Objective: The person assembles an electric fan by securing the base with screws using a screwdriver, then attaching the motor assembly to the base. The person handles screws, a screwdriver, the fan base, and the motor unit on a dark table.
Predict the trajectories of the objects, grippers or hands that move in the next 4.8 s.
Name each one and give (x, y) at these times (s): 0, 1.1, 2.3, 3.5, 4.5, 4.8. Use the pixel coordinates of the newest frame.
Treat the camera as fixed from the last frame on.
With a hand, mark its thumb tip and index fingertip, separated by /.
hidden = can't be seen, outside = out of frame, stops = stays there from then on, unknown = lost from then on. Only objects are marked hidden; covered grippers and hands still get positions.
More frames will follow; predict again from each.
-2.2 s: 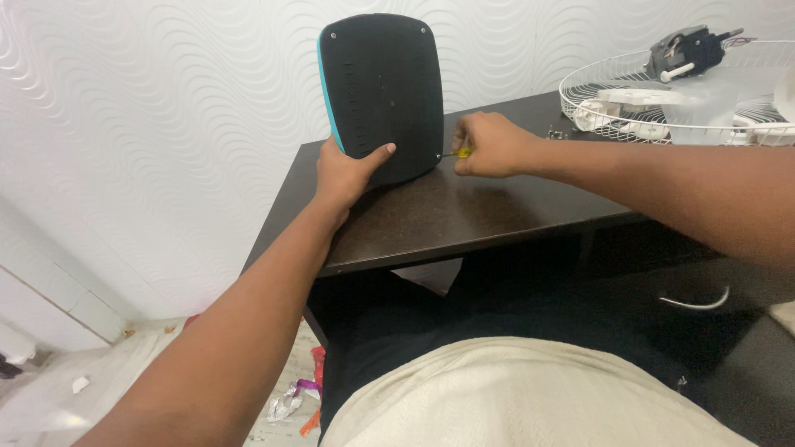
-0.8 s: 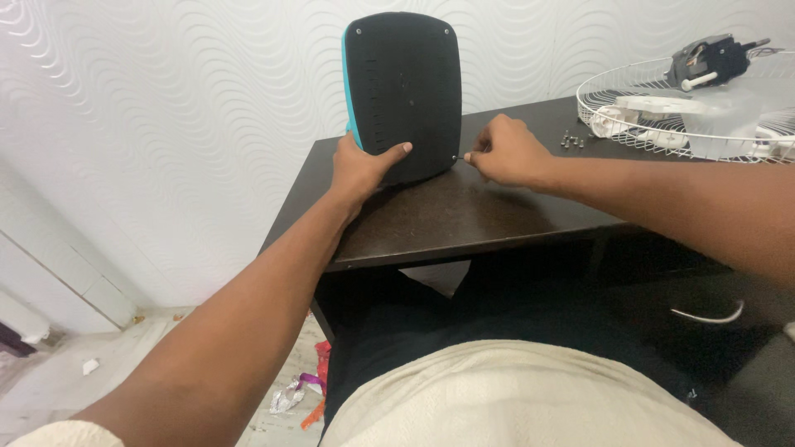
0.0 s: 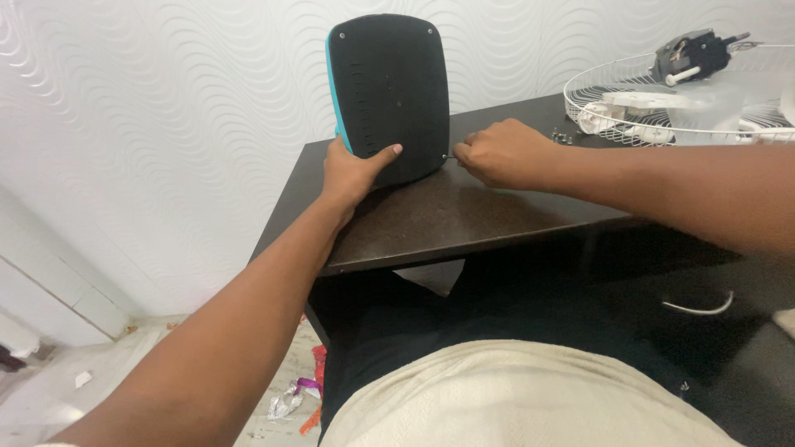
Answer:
turquoise fan base with black underside: (389, 102) (386, 99) (408, 116) (424, 128) (391, 121) (391, 121)
yellow screwdriver: (453, 156) (455, 155) (491, 136) (499, 149) stops
left hand: (400, 151)/(377, 142) (398, 155)/(371, 145) (366, 164)/(362, 139) (410, 153)/(366, 140) (402, 156)/(363, 124) (405, 154)/(374, 111)
right hand: (468, 164)/(474, 156) (458, 148)/(463, 157) (492, 141)/(496, 136) (499, 160)/(501, 144) stops

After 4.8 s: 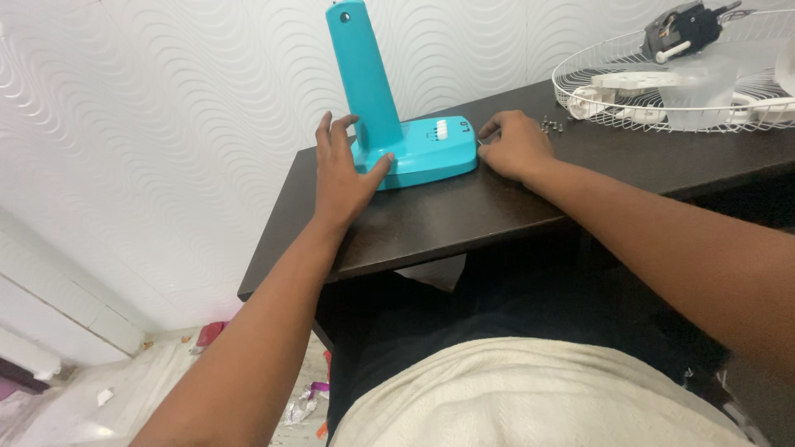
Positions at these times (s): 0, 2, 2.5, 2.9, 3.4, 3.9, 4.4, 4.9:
yellow screwdriver: (482, 143) (477, 175) stops
fan motor with black gearbox: (681, 32) hidden (431, 86) (401, 100) (383, 111) (391, 115) (385, 118) (363, 116)
left hand: (389, 158)/(353, 117) (421, 150)/(401, 97) (401, 123)/(319, 81) (407, 126)/(380, 85) (375, 106)/(388, 110) (422, 123)/(371, 95) (342, 102)/(392, 122) (346, 108)/(417, 121)

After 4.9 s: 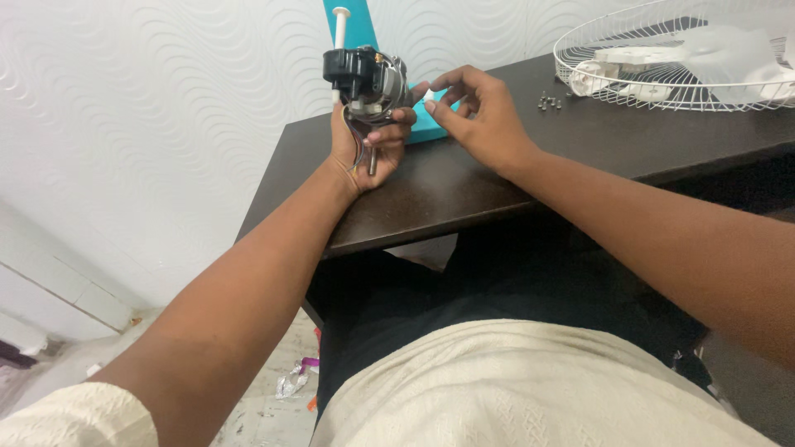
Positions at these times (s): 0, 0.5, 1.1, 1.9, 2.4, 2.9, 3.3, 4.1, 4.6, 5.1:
fan motor with black gearbox: (368, 79) (368, 77) (411, 98) (429, 53) (427, 78) (426, 84) (421, 81) (402, 72) (404, 71) (412, 75)
small silver screw: hidden hidden hidden hidden hidden hidden hidden (444, 70) (417, 88) (424, 93)
left hand: (349, 74)/(422, 89) (365, 76)/(424, 100) (389, 83)/(436, 129) (447, 115)/(420, 21) (438, 118)/(410, 44) (434, 121)/(410, 49) (435, 118)/(408, 51) (442, 105)/(380, 46) (439, 102)/(383, 41) (430, 104)/(388, 46)
right hand: (428, 108)/(432, 91) (430, 104)/(437, 71) (423, 148)/(406, 66) (422, 108)/(427, 25) (534, 67)/(522, 47) (556, 92)/(542, 94) (553, 87)/(546, 85) (449, 74)/(451, 64) (424, 93)/(425, 80) (428, 96)/(431, 89)

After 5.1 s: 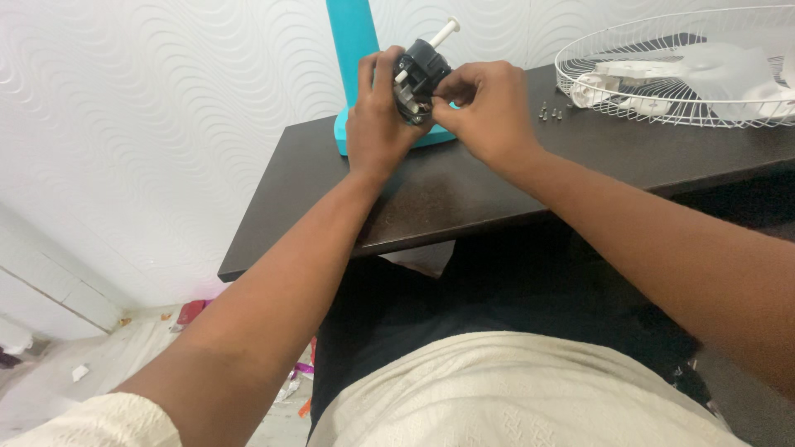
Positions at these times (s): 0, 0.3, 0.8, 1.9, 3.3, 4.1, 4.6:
fan motor with black gearbox: (420, 79) (426, 80) (427, 83) (393, 61) (453, 39) (408, 93) (409, 115)
left hand: (436, 109)/(398, 51) (432, 110)/(401, 50) (422, 113)/(402, 52) (412, 83)/(374, 58) (448, 69)/(423, 27) (445, 143)/(407, 37) (421, 148)/(402, 77)
right hand: (436, 101)/(439, 94) (442, 102)/(442, 92) (441, 107)/(445, 102) (415, 56)/(417, 50) outside/(488, 8) outside (445, 104)/(447, 98)

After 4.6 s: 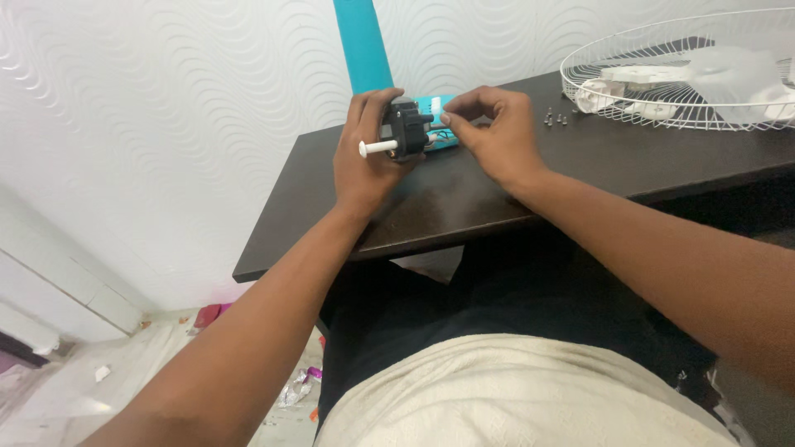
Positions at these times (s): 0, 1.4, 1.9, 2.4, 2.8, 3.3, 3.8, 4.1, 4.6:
yellow screwdriver: (494, 155) (494, 155) (494, 155) (494, 155) (494, 155) (493, 148) (469, 99) (469, 100) (464, 109)
fan motor with black gearbox: (409, 129) (413, 138) (415, 138) (417, 141) (416, 137) (412, 138) (416, 144) stops
small silver screw: (441, 114) (417, 109) (418, 113) (417, 115) (422, 111) hidden hidden hidden hidden
left hand: (423, 161)/(400, 92) (436, 171)/(405, 101) (436, 175)/(406, 102) (433, 177)/(409, 104) (432, 175)/(406, 104) (431, 176)/(404, 106) (429, 171)/(410, 113) (431, 173)/(411, 113) (432, 178)/(411, 113)
right hand: (445, 117)/(448, 110) (424, 114)/(420, 102) (430, 119)/(425, 107) (436, 116)/(424, 109) (433, 113)/(432, 107) (495, 157)/(516, 147) (489, 104)/(483, 92) (488, 105)/(479, 92) (476, 104)/(477, 99)

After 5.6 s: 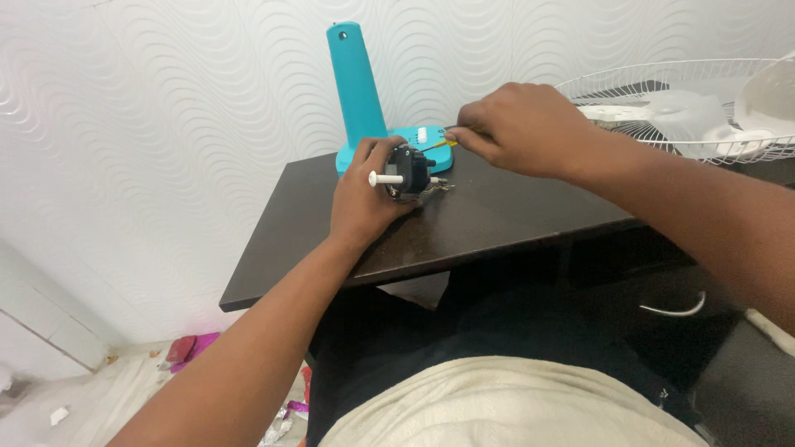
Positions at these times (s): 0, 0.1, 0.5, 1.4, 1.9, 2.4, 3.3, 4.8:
yellow screwdriver: (448, 142) (462, 137) (458, 137) (456, 133) (446, 149) (457, 131) (462, 133) (453, 144)

